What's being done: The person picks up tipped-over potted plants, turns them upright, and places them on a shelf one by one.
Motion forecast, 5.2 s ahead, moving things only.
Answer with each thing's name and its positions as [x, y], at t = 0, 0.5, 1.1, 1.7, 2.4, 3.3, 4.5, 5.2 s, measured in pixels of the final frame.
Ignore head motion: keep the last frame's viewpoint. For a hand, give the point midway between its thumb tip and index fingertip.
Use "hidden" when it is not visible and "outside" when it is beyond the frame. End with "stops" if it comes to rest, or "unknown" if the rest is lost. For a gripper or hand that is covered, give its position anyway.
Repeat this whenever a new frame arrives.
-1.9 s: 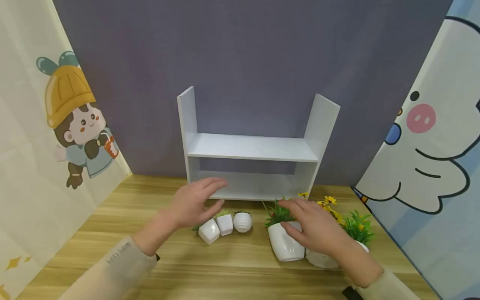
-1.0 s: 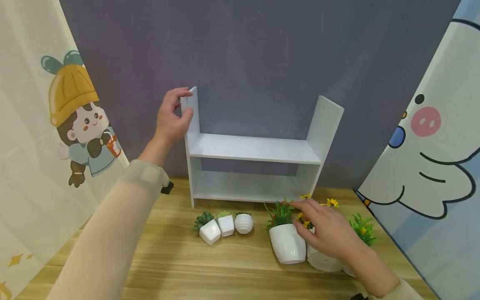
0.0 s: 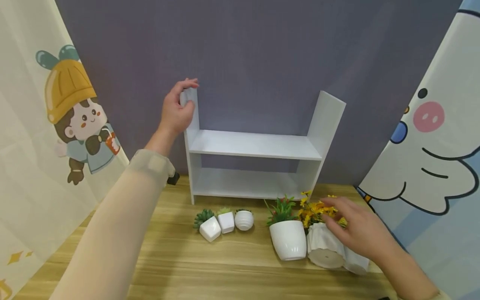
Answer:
right hand: [326, 214] [335, 215] [363, 228] [367, 232] [364, 233] [362, 236] [371, 248] [366, 255]

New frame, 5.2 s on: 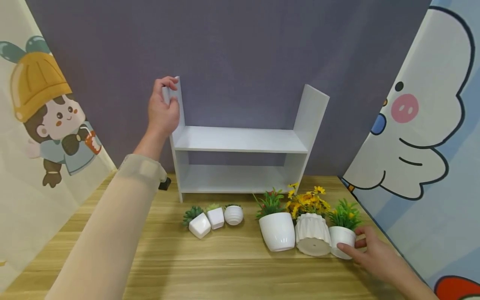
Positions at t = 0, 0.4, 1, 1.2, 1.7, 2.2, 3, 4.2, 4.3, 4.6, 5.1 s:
small white pot with green leaves and yellow flowers: [343, 232] [343, 228] [342, 224] [343, 223] [344, 224] [346, 222] [345, 217] [346, 217] [347, 216] [349, 208] [340, 192]
right hand: [351, 242] [351, 239] [353, 234] [353, 232] [351, 237] [354, 233] [350, 225] [345, 223] [347, 221] [348, 217] [340, 201]

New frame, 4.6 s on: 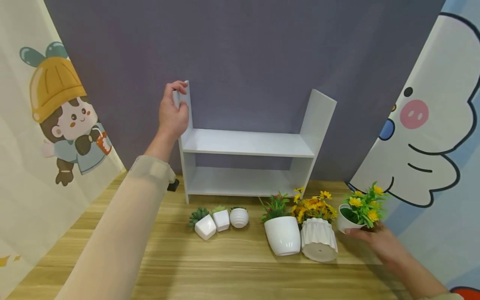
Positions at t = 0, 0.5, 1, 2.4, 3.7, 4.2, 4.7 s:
small white pot with green leaves and yellow flowers: [355, 213] [346, 197] [320, 183] [244, 157] [219, 127] [214, 127] [208, 126]
right hand: [354, 223] [346, 206] [320, 195] [246, 171] [220, 139] [216, 138] [210, 137]

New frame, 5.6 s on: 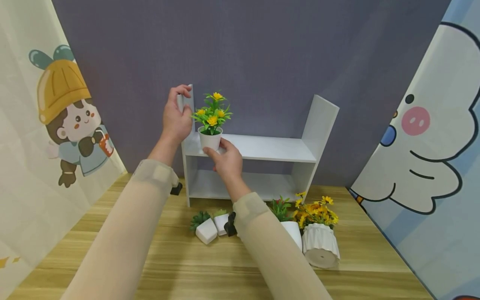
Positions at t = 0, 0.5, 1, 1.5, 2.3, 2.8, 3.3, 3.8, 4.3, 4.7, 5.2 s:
right hand: [212, 142] [212, 142] [230, 145] [256, 157] [306, 193] [328, 216] [334, 233] [332, 239] [329, 238] [330, 236] [331, 234]

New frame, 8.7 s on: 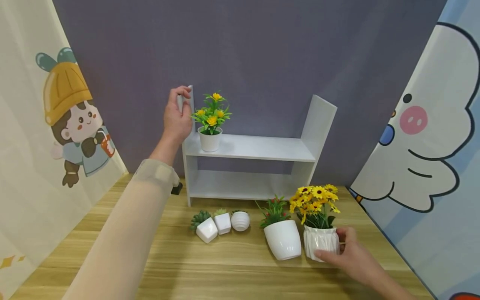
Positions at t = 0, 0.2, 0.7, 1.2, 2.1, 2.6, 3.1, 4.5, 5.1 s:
ribbed white pot with yellow daisies: [319, 225] [319, 226] [313, 222] [311, 220] [310, 217] [310, 218] [310, 218] [314, 207] [310, 192]
right hand: [332, 242] [331, 243] [324, 240] [322, 238] [313, 234] [311, 233] [311, 230] [315, 219] [311, 205]

